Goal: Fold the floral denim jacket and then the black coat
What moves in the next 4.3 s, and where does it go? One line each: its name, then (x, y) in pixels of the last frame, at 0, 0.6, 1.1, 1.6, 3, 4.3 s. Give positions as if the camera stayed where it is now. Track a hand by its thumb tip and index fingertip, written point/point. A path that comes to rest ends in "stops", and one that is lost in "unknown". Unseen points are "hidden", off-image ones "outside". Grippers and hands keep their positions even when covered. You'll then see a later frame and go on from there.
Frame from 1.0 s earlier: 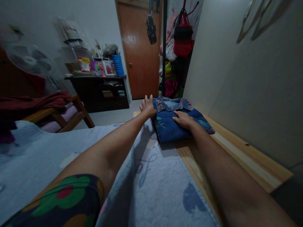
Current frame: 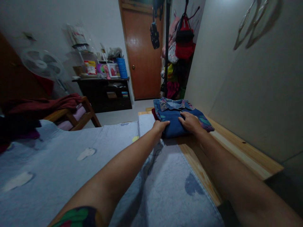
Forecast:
right hand: (179, 117)/(179, 113) (176, 119)/(177, 115) (177, 119)/(177, 115) (193, 132)/(188, 119) (104, 207)/(105, 192) (102, 209)/(104, 193)

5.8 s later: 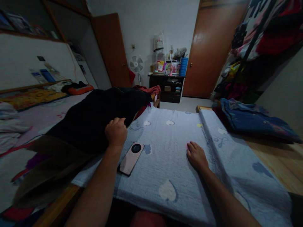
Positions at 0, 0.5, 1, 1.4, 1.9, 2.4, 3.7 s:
black coat: (97, 117) (104, 120) (113, 123) (117, 126) (127, 125) (139, 129) (173, 143)
left hand: (123, 125)/(125, 119) (135, 126)/(137, 123) (147, 133)/(150, 132) (149, 145)/(152, 144) (105, 133)/(92, 124) (118, 128)/(117, 120) (143, 124)/(152, 110)
right hand: (188, 149)/(188, 144) (185, 150)/(185, 145) (169, 142)/(166, 142) (151, 136)/(152, 133) (164, 134)/(164, 129) (172, 138)/(170, 132) (206, 157)/(200, 146)

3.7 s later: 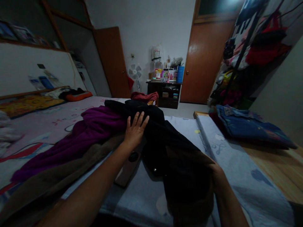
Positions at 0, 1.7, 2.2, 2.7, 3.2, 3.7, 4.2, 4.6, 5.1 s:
black coat: (170, 151) (162, 140) (162, 140) (165, 138) (170, 129) (166, 140) (168, 140) (168, 133) (179, 152)
left hand: (140, 131)/(149, 118) (145, 131)/(145, 131) (156, 152)/(154, 132) (156, 139)/(155, 132) (156, 122)/(155, 120) (147, 129)/(150, 131) (150, 153)/(148, 136) (144, 126)/(142, 113) (152, 142)/(153, 126)
right hand: (204, 165)/(198, 154) (192, 154)/(191, 142) unknown

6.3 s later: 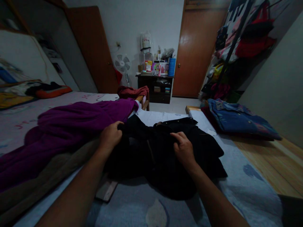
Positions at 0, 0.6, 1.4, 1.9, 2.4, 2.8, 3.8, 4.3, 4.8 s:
black coat: (163, 153) (166, 155) (166, 151) (168, 152) (165, 151) (166, 153) (170, 162) (170, 160) (169, 157)
left hand: (122, 133)/(126, 126) (152, 138)/(153, 129) (144, 122)/(146, 121) (145, 131)/(146, 131) (133, 166)/(136, 165) (146, 145)/(146, 147) (152, 124)/(151, 121) (151, 132)/(152, 128) (147, 122)/(148, 119)
right hand: (176, 144)/(169, 136) (179, 142)/(174, 142) (180, 143)/(178, 145) (190, 153)/(190, 154) (175, 168)/(169, 162) (187, 165)/(180, 157) (186, 139)/(183, 133) (181, 129)/(186, 130) (188, 133)/(186, 133)

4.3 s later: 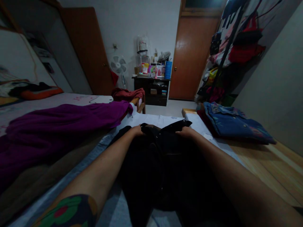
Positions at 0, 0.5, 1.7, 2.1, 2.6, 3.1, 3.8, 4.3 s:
black coat: (165, 167) (164, 163) (160, 154) (161, 157) (160, 154) (160, 153) (160, 156) (161, 155)
left hand: (146, 136)/(147, 132) (141, 126)/(143, 123) (150, 201)/(147, 187) (147, 179)/(149, 178) (162, 176)/(164, 170) (164, 190)/(166, 182) (165, 200)/(168, 186) (163, 185)/(161, 182)
right hand: (176, 133)/(182, 134) (184, 138)/(182, 137) (167, 193)/(171, 176) (179, 179)/(175, 178) (179, 171)/(178, 169) (174, 177)/(175, 170) (173, 184)/(174, 170) (167, 186)/(168, 179)

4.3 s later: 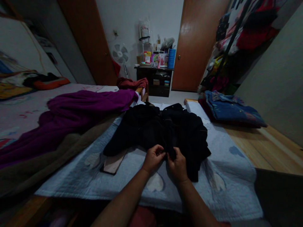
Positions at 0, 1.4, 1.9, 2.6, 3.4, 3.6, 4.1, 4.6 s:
right hand: (169, 153)/(169, 149) (172, 155)/(167, 151) (168, 158)/(166, 155) (170, 157)/(168, 154) (171, 156)/(169, 155) (171, 155)/(169, 154) (171, 156)/(168, 153) (170, 155)/(168, 152)

